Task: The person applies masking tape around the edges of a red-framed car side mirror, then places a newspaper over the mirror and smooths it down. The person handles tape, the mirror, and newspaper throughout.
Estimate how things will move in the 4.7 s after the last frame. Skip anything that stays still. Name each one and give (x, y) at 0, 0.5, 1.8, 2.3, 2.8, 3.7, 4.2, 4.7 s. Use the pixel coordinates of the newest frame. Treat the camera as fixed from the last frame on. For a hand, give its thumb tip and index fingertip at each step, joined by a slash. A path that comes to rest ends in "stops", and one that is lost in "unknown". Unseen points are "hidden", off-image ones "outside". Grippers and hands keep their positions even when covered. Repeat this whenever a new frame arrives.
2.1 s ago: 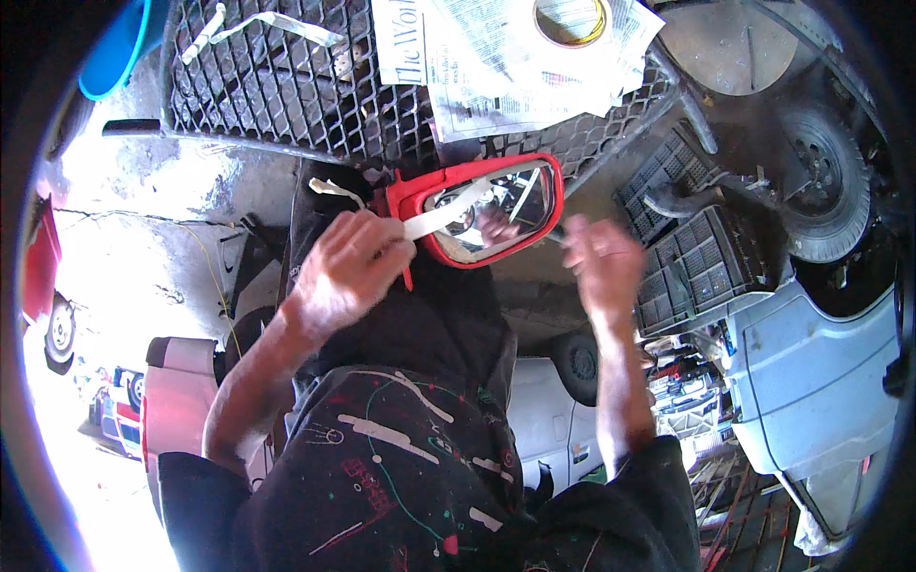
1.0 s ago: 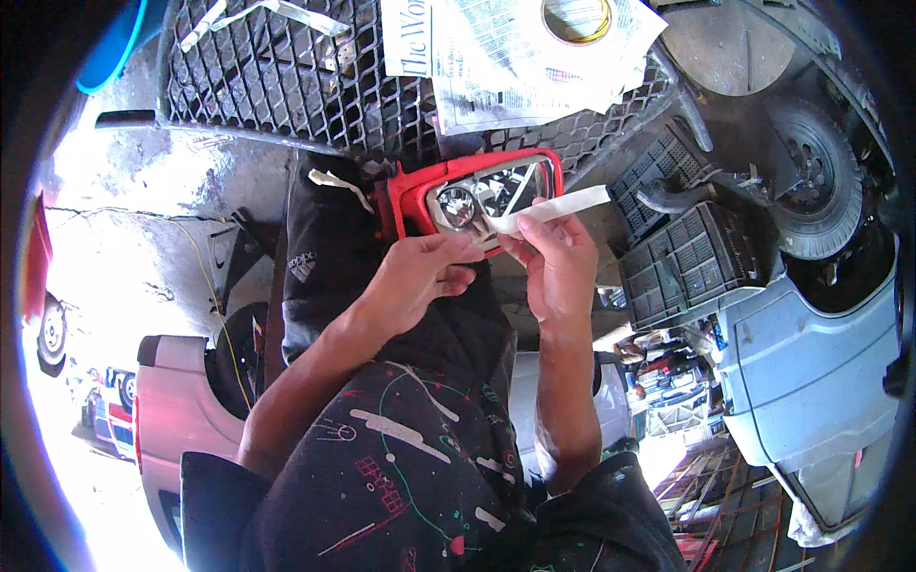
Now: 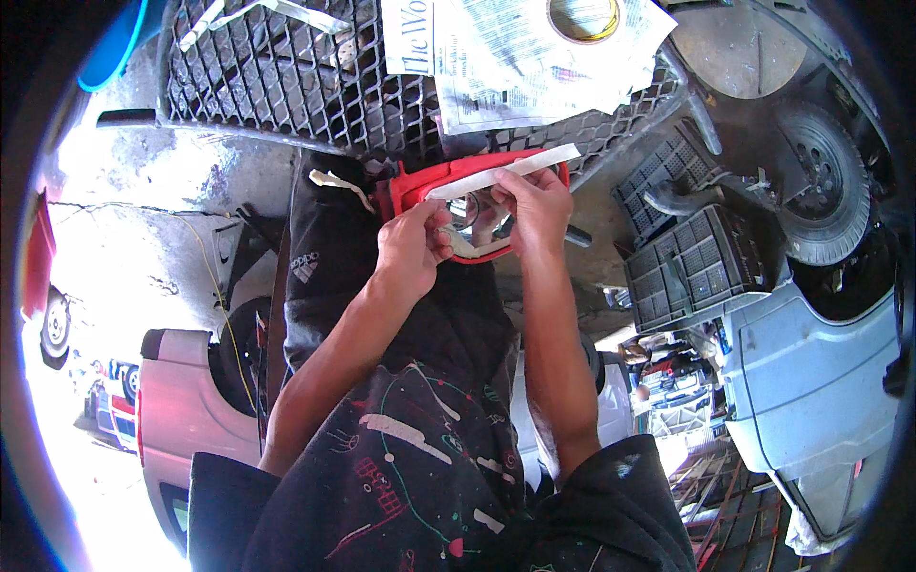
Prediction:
left hand: (433, 201)/(443, 203) (429, 207)/(442, 206) (435, 200)/(444, 192) (434, 201)/(443, 195) (422, 219)/(427, 210) (432, 206)/(427, 208) (434, 203)/(430, 205) (426, 210)/(425, 211)

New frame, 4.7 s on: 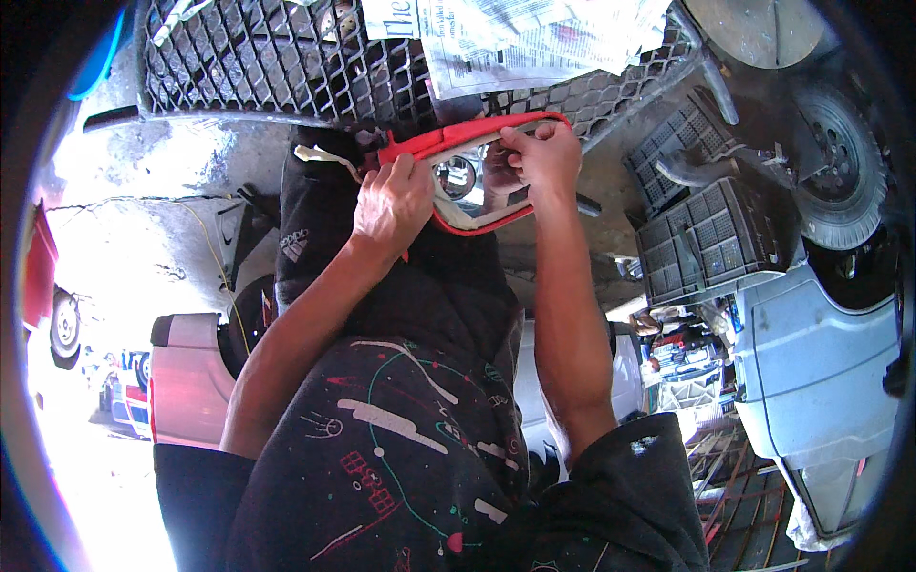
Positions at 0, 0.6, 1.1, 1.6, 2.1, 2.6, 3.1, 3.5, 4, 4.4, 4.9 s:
strip of masking tape: (487, 139) (525, 131) (452, 154) (451, 155) (453, 153) (478, 147) (487, 144) (504, 136) (523, 129) stops
left hand: (421, 181)/(420, 181) (425, 176)/(421, 179) (425, 174)/(422, 177) (422, 181)/(421, 180) (415, 222)/(422, 176) (422, 217)/(427, 173) (425, 217)/(444, 153) (438, 185)/(448, 143) (491, 159)/(497, 142) stops
right hand: (504, 131)/(529, 138) (455, 169)/(444, 154) (473, 162)/(462, 151) (476, 168)/(464, 150) (486, 167)/(467, 152) (497, 166)/(468, 151) (506, 170)/(471, 150) (577, 135)/(571, 116) (568, 142)/(560, 122) (562, 138)/(556, 125) (554, 146)/(555, 137)

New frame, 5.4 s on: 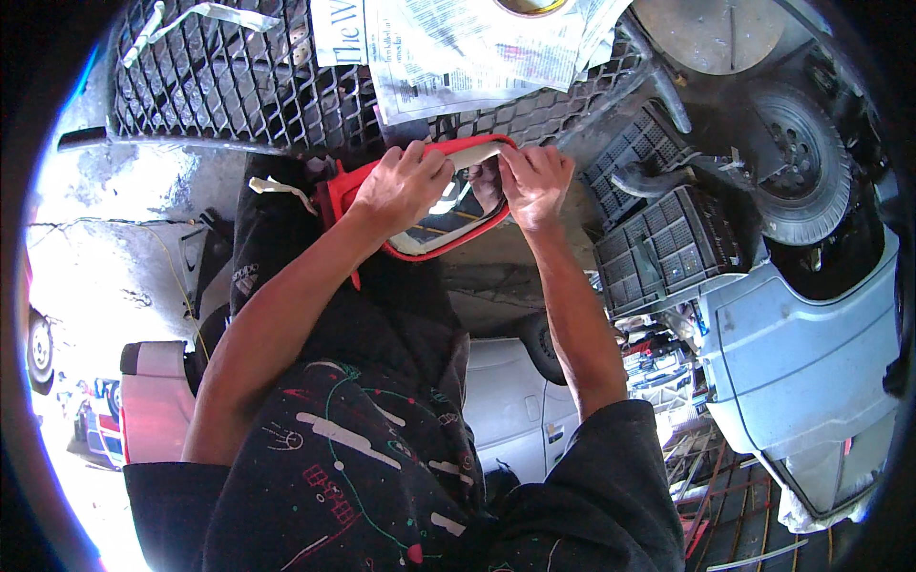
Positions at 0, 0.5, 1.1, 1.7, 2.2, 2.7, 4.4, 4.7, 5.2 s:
strip of masking tape: (464, 156) (463, 156) (454, 159) (474, 152) (455, 159) (456, 159) (381, 195) stops
left hand: (433, 183)/(448, 164) (434, 182)/(445, 162) (444, 240)/(430, 181) (461, 238)/(465, 171) (475, 231)/(482, 163) (473, 231)/(484, 169) (477, 235)/(503, 174) (478, 213)/(504, 171) (479, 207)/(502, 172)
right hand: (505, 161)/(502, 148) (505, 162)/(502, 148) (506, 163)/(508, 153) (506, 168)/(503, 151) (499, 165)/(503, 163) (497, 185)/(499, 179) (504, 187)/(497, 171) (500, 192)/(497, 172) (500, 197)/(500, 180)

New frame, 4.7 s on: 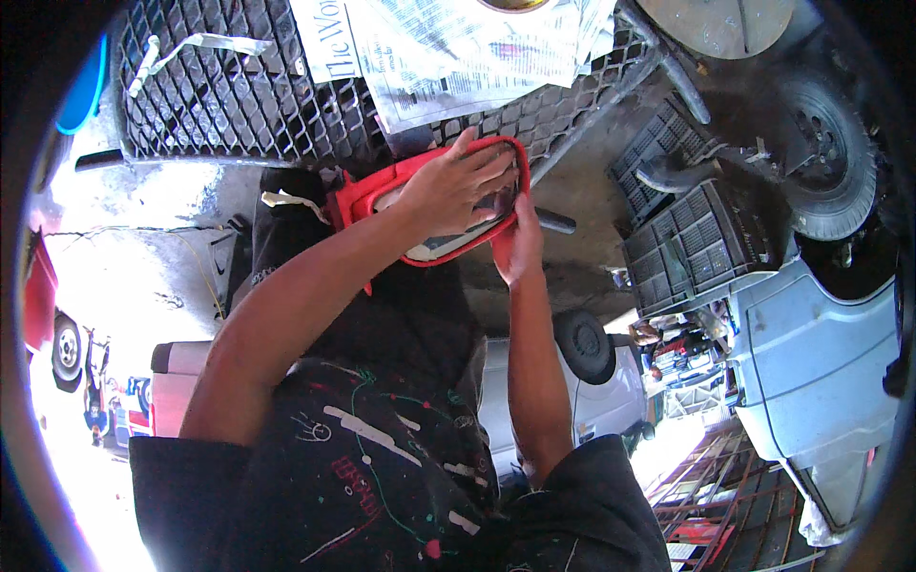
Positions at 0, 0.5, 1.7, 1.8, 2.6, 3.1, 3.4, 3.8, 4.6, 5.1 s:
red-framed car side mirror: (435, 202) (436, 202) (419, 448) stops
newspaper sheet: (479, 54) (479, 54) (495, 20) (492, 17) (273, 136) (302, 159) (335, 177) (403, 148) (512, 236) (542, 123)
roll of masking tape: (514, 3) (514, 3) (514, 3) (514, 3) (359, 73) hidden hidden hidden hidden (303, 179)
left hand: (492, 215)/(515, 172) (492, 210)/(514, 172) (309, 202)/(297, 171) (284, 213)/(274, 188) (190, 124)/(262, 84) (200, 111)/(269, 75) (248, 171)/(253, 162) (262, 127)/(284, 79) (419, 176)/(444, 123) (312, 2)/outside
right hand: (514, 194)/(512, 173) (513, 198)/(513, 181) outside outside (334, 182)/(321, 174) (369, 188)/(347, 164) (433, 146)/(427, 132) (517, 171)/(513, 148) (600, 231)/(594, 198) (595, 248)/(596, 198)

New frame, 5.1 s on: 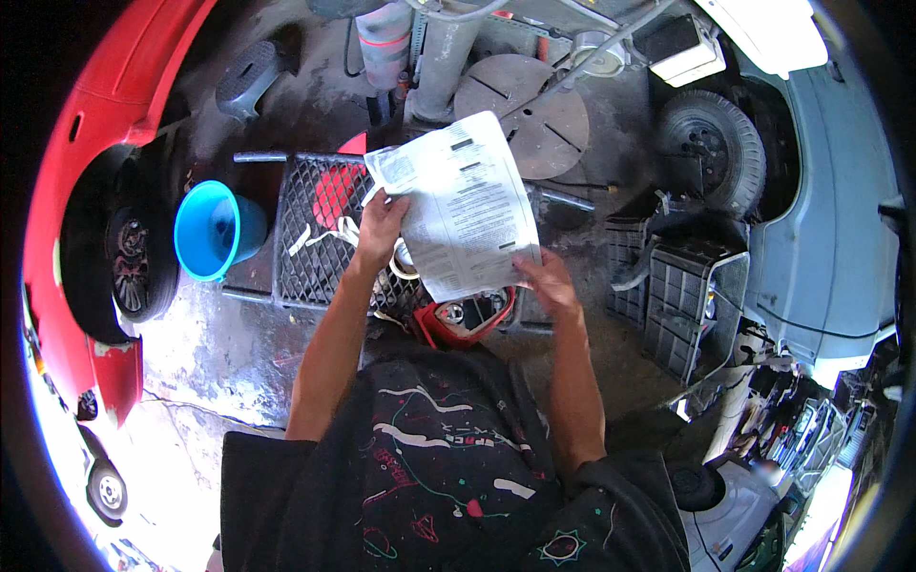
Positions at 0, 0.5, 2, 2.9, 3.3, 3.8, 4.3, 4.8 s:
newspaper sheet: (461, 209) (445, 267) (475, 271) (451, 269) (452, 272) (451, 275) (414, 249) (390, 268)
left hand: (409, 200)/(410, 186) (405, 236)/(406, 233) (445, 241)/(440, 237) (434, 256)/(432, 247) (429, 255)/(427, 249) (444, 241)/(442, 234) (363, 213)/(368, 211) (357, 218)/(358, 220)
right hand: (518, 256)/(515, 248) (513, 278)/(509, 269) (479, 244)/(478, 246) (465, 230)/(465, 231) (466, 232)/(467, 230) (455, 243)/(460, 238) (530, 266)/(531, 266) (455, 248)/(457, 218)

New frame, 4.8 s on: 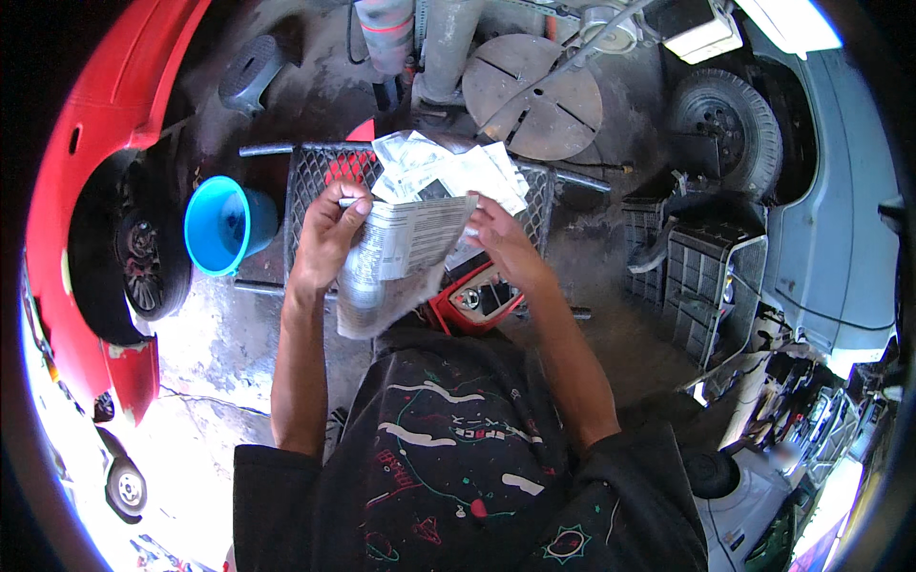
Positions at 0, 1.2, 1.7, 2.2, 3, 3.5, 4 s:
newspaper sheet: (401, 257) (491, 276) (516, 305) (519, 316) stops
left hand: (364, 208)/(364, 209) (444, 267)/(440, 259) (474, 327)/(475, 307) (477, 325)/(471, 307) (467, 329)/(463, 308) (474, 342)/(465, 323) (477, 345)/(467, 319)
right hand: (468, 234)/(469, 202) (519, 258)/(517, 255) (553, 287)/(557, 285) (560, 313)/(566, 312) (490, 316)/(491, 293) stops

